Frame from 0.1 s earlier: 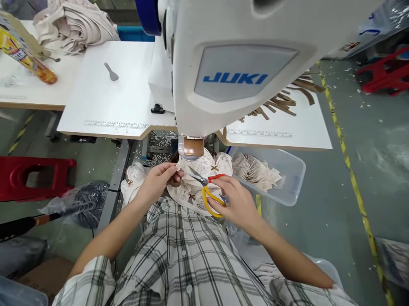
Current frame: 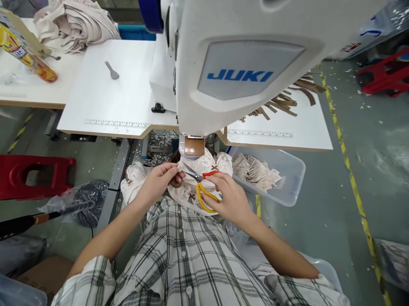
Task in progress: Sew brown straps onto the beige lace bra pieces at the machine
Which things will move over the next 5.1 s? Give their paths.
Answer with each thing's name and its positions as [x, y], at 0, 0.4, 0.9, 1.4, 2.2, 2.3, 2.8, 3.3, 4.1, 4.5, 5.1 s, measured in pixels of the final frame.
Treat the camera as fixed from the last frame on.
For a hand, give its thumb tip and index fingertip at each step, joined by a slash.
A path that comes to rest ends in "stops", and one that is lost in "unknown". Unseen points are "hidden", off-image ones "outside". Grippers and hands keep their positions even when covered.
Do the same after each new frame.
red and yellow handled scissors: [203, 184] [201, 185] [192, 184] [227, 175] [267, 123] stops
beige lace bra piece with brown straps: [189, 194] [185, 193] [180, 192] [189, 193] [201, 192] [203, 190] [210, 164] [209, 160] [213, 160] [208, 161] [201, 162]
left hand: [181, 167]/[183, 174] [177, 166]/[176, 176] [177, 165]/[177, 173] [167, 164]/[169, 162] [202, 173]/[197, 182] [201, 164]/[197, 176] [192, 157]/[195, 150] [189, 151]/[192, 143] [191, 150]/[193, 142] [187, 151]/[191, 145] [180, 149]/[184, 145]
right hand: [204, 193]/[203, 178] [204, 194]/[202, 182] [193, 192]/[192, 178] [226, 176]/[226, 167] [213, 173]/[197, 170] [215, 159]/[206, 164] [206, 134]/[206, 134] [202, 126]/[201, 127] [202, 123]/[199, 125] [202, 127]/[199, 128] [198, 137]/[198, 140]

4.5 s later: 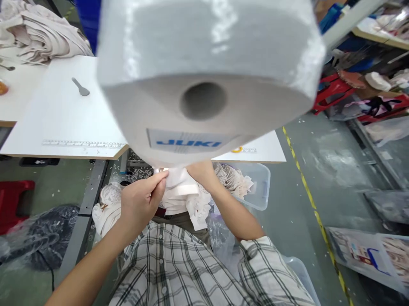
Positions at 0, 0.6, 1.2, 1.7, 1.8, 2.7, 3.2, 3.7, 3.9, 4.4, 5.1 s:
beige lace bra piece with brown straps: [184, 189] [178, 190] [175, 190] [170, 205] [173, 207] [167, 216] [176, 233] [156, 252] [148, 239] [172, 215] [168, 208]
left hand: [162, 181]/[167, 173] [154, 180]/[160, 173] [151, 179]/[157, 172] [164, 213]/[164, 193] [164, 222]/[165, 209] [142, 228]/[148, 225] [129, 216]/[129, 200] [65, 195]/[85, 207] outside [123, 190]/[126, 199] [176, 237]/[182, 232]
right hand: [177, 153]/[174, 153] [175, 162]/[175, 165] [176, 161]/[176, 161] [182, 213]/[180, 209] [170, 241]/[168, 237] [196, 210]/[201, 204] [200, 250]/[194, 243] [177, 248]/[174, 248] [190, 238]/[186, 240] [186, 215]/[185, 213] [178, 198]/[178, 200]

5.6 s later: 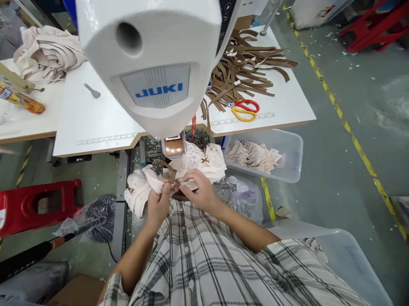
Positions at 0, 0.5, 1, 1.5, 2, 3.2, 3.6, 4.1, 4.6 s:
beige lace bra piece with brown straps: [160, 180] [164, 176] [162, 176] [168, 176] [169, 173] [178, 171] [176, 172] [166, 158] [169, 156]
left hand: [172, 184]/[175, 186] [166, 184]/[171, 186] [172, 180]/[174, 177] [177, 188]/[176, 192] [179, 180]/[178, 185] [191, 176]/[188, 177] [165, 179]/[171, 165] [175, 178]/[174, 154] [174, 167]/[178, 148]
right hand: [179, 187]/[180, 183] [198, 174]/[197, 174] [177, 180]/[172, 181] [183, 186]/[182, 187] [186, 181]/[184, 183] [191, 178]/[191, 180] [190, 168]/[190, 171] [182, 147]/[192, 147] [182, 144]/[178, 145]

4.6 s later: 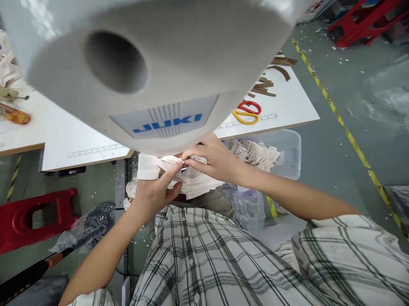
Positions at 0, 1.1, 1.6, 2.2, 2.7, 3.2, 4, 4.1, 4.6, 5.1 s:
beige lace bra piece with brown straps: [171, 172] [168, 169] [168, 171] [177, 167] [175, 170] [184, 180] [183, 191] [183, 190] [184, 185] [187, 180]
left hand: [177, 182]/[181, 162] [178, 180]/[177, 159] [183, 175]/[173, 160] [185, 177]/[177, 155] [184, 179]/[172, 156] [210, 210]/[195, 181] [179, 189]/[181, 196] [178, 188]/[182, 195] [178, 186]/[181, 196] [176, 184]/[175, 195]

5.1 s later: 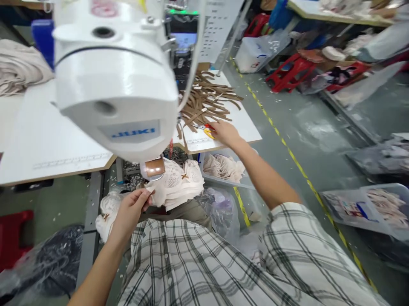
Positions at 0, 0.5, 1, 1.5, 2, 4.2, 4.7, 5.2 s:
red and yellow handled scissors: [208, 130] [188, 204] [183, 203] [172, 202] [207, 165] hidden [210, 122] [210, 122]
beige lace bra piece with brown straps: [164, 185] [158, 195] [154, 197] [151, 197] [154, 194] [151, 176] stops
left hand: [153, 189]/[152, 201] [147, 190]/[151, 200] [145, 193]/[149, 200] [145, 193]/[147, 203] [140, 190]/[143, 201] [159, 187]/[152, 166] stops
right hand: [214, 131]/[213, 125] [190, 212]/[185, 199] [183, 209]/[177, 199] [171, 210]/[165, 197] [200, 170]/[198, 161] unknown

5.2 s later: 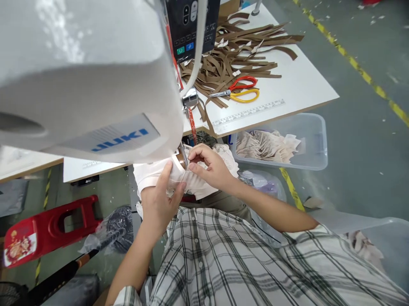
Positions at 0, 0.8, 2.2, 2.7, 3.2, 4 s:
beige lace bra piece with brown straps: [173, 176] [179, 174] [189, 199] [215, 221] [215, 164] [132, 225]
beige lace bra piece with brown straps: hidden hidden [207, 184] [207, 184] [207, 184] [163, 201]
left hand: [182, 183]/[170, 163] [181, 182]/[166, 161] [189, 210]/[190, 222] [188, 201]/[186, 186] [169, 183]/[171, 171] [154, 219]/[157, 228]
right hand: [188, 165]/[190, 162] [191, 171]/[192, 165] [204, 206]/[203, 207] unknown

